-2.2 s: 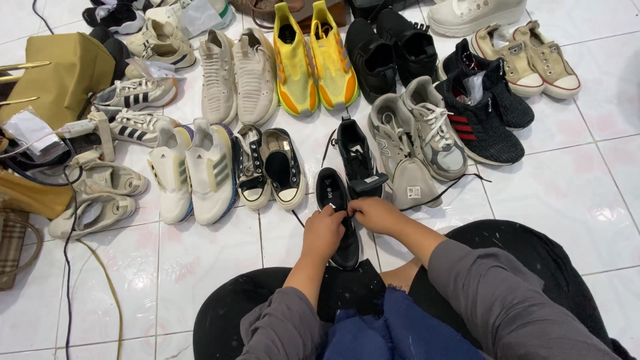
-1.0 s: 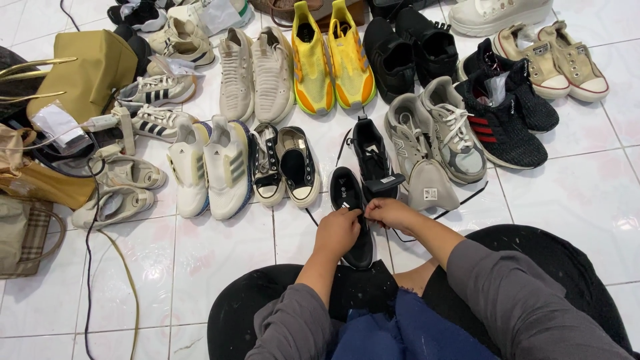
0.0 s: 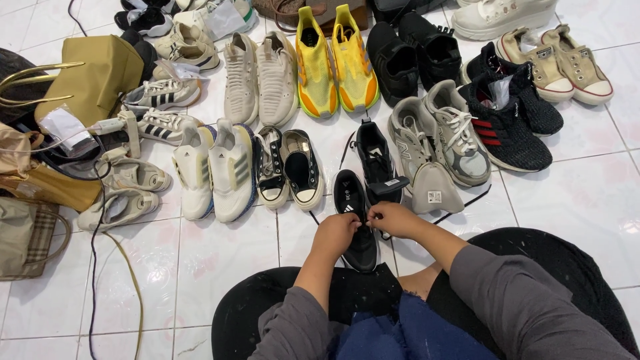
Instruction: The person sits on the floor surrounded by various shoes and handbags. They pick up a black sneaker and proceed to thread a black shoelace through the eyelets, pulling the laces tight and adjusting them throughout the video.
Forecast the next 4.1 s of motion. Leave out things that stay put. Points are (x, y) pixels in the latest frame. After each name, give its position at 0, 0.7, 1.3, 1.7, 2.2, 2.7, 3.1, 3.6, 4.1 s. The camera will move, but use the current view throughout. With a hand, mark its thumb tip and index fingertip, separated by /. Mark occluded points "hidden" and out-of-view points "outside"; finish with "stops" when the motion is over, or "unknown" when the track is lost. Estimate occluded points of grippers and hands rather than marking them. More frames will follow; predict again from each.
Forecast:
black shoelace: (364, 222) (364, 220) (369, 217) (368, 221) (370, 218) (369, 219) (371, 217) (370, 216) (378, 222)
left hand: (356, 224)/(357, 222) (360, 225)/(363, 219) (358, 224)/(364, 216) (363, 225)/(365, 217) (363, 228)/(366, 217) (363, 225)/(364, 221) (356, 230)/(365, 216) (361, 225)/(366, 215) (360, 226)/(372, 216)
right hand: (369, 224)/(371, 224) (372, 220)/(369, 221) (370, 212)/(371, 220) (377, 222)/(372, 221) (383, 217)/(372, 219) (377, 219)/(377, 219) stops

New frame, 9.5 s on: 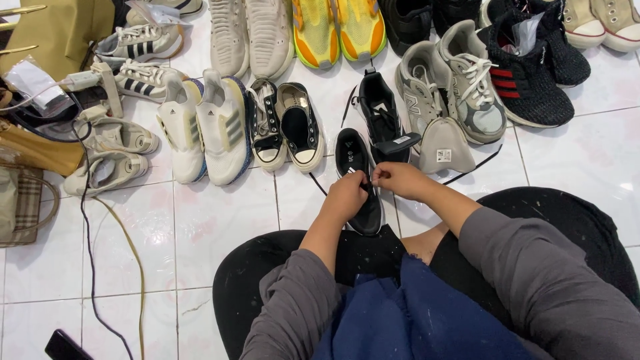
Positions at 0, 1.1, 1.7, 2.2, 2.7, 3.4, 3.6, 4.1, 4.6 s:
black shoelace: (371, 181) (426, 171) (416, 162) (354, 191) (363, 189) (380, 180) (390, 179) (384, 187) (376, 194)
left hand: (361, 188)/(364, 184) (358, 164)/(359, 150) (363, 195)/(351, 195) (347, 192)/(351, 188) (363, 184)/(344, 168) (351, 174)/(347, 161) (348, 173)/(345, 155) (294, 197)/(297, 183) (246, 228)/(257, 223)
right hand: (375, 181)/(375, 182) (516, 146)/(510, 134) (489, 118)/(479, 110) (368, 174)/(358, 160) (369, 168)/(364, 164) (425, 168)/(413, 157) (480, 155)/(453, 158) (609, 101)/(556, 103) (487, 162)/(470, 163)

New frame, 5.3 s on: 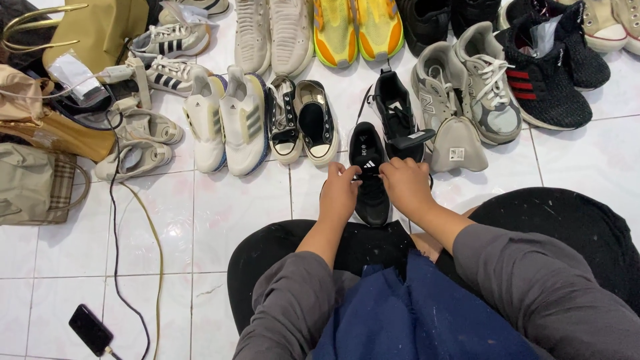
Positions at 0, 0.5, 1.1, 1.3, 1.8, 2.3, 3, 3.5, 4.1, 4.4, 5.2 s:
black shoelace: (369, 180) (368, 182) (367, 181) (367, 182) (361, 182) (298, 182) (349, 181) (322, 190) (320, 197) (320, 198) (359, 183)
left hand: (358, 183)/(359, 173) (360, 182)/(360, 175) (359, 179)/(357, 175) (359, 181)/(356, 177) (362, 175)/(358, 178) (191, 187)/(192, 187) (342, 175)/(348, 166) (354, 185)/(360, 179) (361, 186)/(361, 184) (360, 187)/(361, 181) (354, 177)/(351, 182)
right hand: (382, 175)/(383, 173) (377, 177)/(373, 173) (373, 177)/(375, 174) (374, 176)/(377, 174) (372, 163)/(371, 163) (380, 157)/(374, 158) (375, 175)/(373, 173) (377, 179)/(375, 173) (374, 185)/(374, 180) (374, 177)/(374, 177) (366, 179)/(371, 185)

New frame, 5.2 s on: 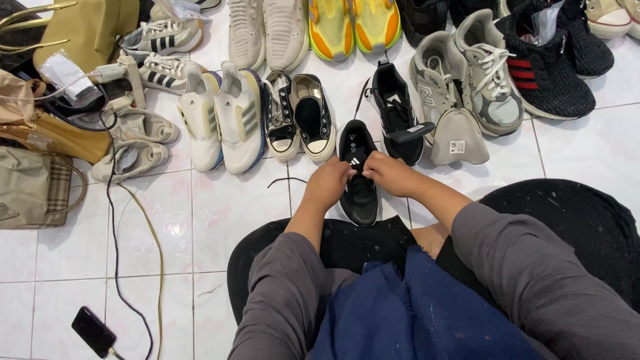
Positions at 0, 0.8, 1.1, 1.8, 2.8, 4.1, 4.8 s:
black sneaker with white logo: (358, 172) (361, 171) (361, 171) (361, 171) (359, 171) (366, 159) (370, 163)
left hand: (352, 171)/(349, 177) (350, 181)/(350, 177) (345, 181)/(349, 174) (350, 184)/(354, 177) (343, 168)/(342, 170) (352, 176)/(356, 176) (345, 177)/(347, 164)
right hand: (364, 173)/(369, 179) (371, 175)/(366, 176) (371, 175)/(362, 167) (372, 173)/(367, 173) (365, 163)/(359, 150) (350, 187)/(345, 158) (369, 169)/(358, 162)

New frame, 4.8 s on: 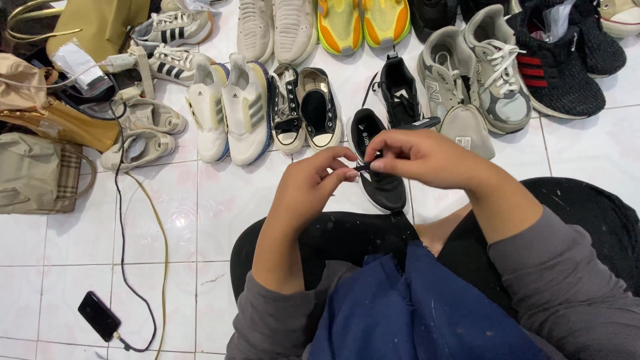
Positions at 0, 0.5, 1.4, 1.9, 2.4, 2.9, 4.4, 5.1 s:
black shoelace: (362, 168) (370, 165) (365, 169) (364, 168) (366, 169) (365, 167) (364, 169) (312, 172)
left hand: (352, 173)/(355, 159) (360, 166)/(355, 161) (367, 161)/(363, 164) (359, 163)/(362, 167) (363, 167)/(362, 163) (364, 165)/(360, 164) (363, 168)/(363, 168) (181, 191)/(179, 193)
right hand: (378, 164)/(367, 157) (389, 165)/(388, 162) (378, 153)/(377, 154) (367, 151)/(369, 160) (369, 153)/(367, 164) (371, 158)/(371, 161) (364, 160)/(364, 151) (390, 154)/(369, 147)

